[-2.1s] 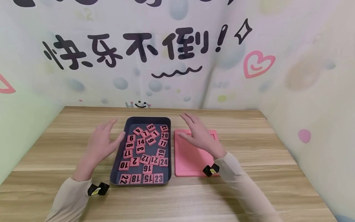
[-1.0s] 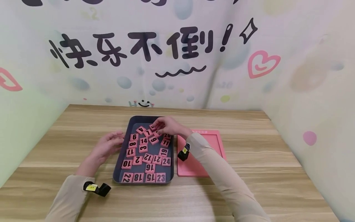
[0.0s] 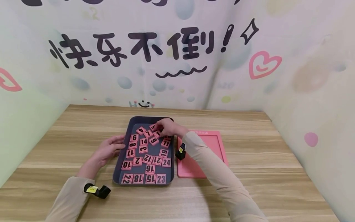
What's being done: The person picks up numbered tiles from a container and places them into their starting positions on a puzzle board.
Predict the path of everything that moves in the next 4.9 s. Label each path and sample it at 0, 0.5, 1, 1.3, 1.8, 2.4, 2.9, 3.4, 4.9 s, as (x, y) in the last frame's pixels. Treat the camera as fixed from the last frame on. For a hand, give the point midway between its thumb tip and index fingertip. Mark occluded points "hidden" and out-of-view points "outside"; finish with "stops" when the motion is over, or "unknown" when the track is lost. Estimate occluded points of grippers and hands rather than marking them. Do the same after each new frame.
pink number 1 tile: (157, 134) (157, 135) (159, 130) (165, 128) (178, 130) (185, 136) stops
right hand: (156, 133) (156, 134) (159, 130) (163, 129) (177, 131) (184, 136) (183, 137) (169, 123) (135, 156)

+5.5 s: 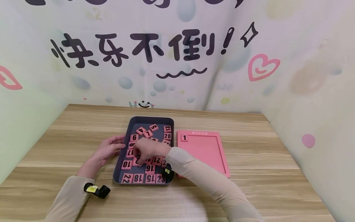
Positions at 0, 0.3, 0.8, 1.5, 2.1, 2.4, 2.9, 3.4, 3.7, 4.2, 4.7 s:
pink number 2 tile: (137, 161) (137, 160) (140, 150) (161, 137) (184, 139) (192, 141) (195, 144) (196, 145) (196, 145) (194, 142) (192, 138)
right hand: (136, 161) (137, 160) (141, 150) (161, 138) (185, 140) (193, 142) (194, 145) (195, 145) (194, 142) (193, 143) (191, 138)

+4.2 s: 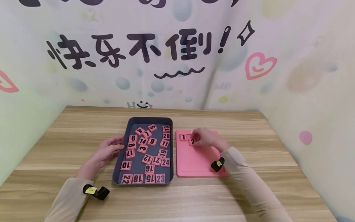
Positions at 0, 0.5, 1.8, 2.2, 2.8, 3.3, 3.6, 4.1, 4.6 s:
pink number 3 tile: (143, 149) (143, 149) (143, 149) (142, 148) (141, 149) (142, 146) (151, 140) (176, 134) (194, 139)
right hand: (191, 142) (190, 137) (146, 134) (141, 146) (140, 148) (142, 145) (151, 139) (177, 135) (195, 140)

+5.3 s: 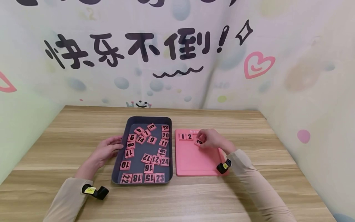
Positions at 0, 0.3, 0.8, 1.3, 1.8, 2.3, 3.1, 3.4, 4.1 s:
right hand: (198, 142) (197, 142) (197, 137) (196, 132) (167, 121) (142, 124) (136, 129) (138, 129) (141, 126)

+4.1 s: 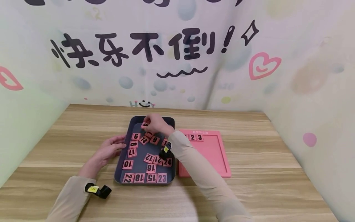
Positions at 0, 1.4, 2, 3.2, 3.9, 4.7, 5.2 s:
pink number 4 tile: (145, 125) (198, 147) (199, 149) (209, 139) (207, 137) stops
right hand: (144, 125) (197, 147) (197, 148) (206, 141) (200, 131) (157, 121) (152, 126)

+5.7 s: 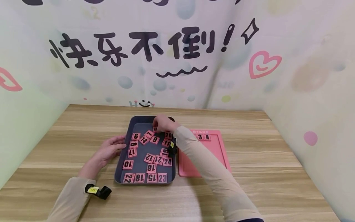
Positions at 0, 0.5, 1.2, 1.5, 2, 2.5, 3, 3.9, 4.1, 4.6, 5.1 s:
pink number 5 tile: (156, 128) (162, 124) (197, 135) (206, 144) (210, 149) (214, 148) (217, 142) (215, 137) stops
right hand: (154, 128) (160, 124) (194, 135) (203, 144) (207, 151) (213, 149) (215, 142) (208, 129) (196, 123) (163, 121) (142, 127)

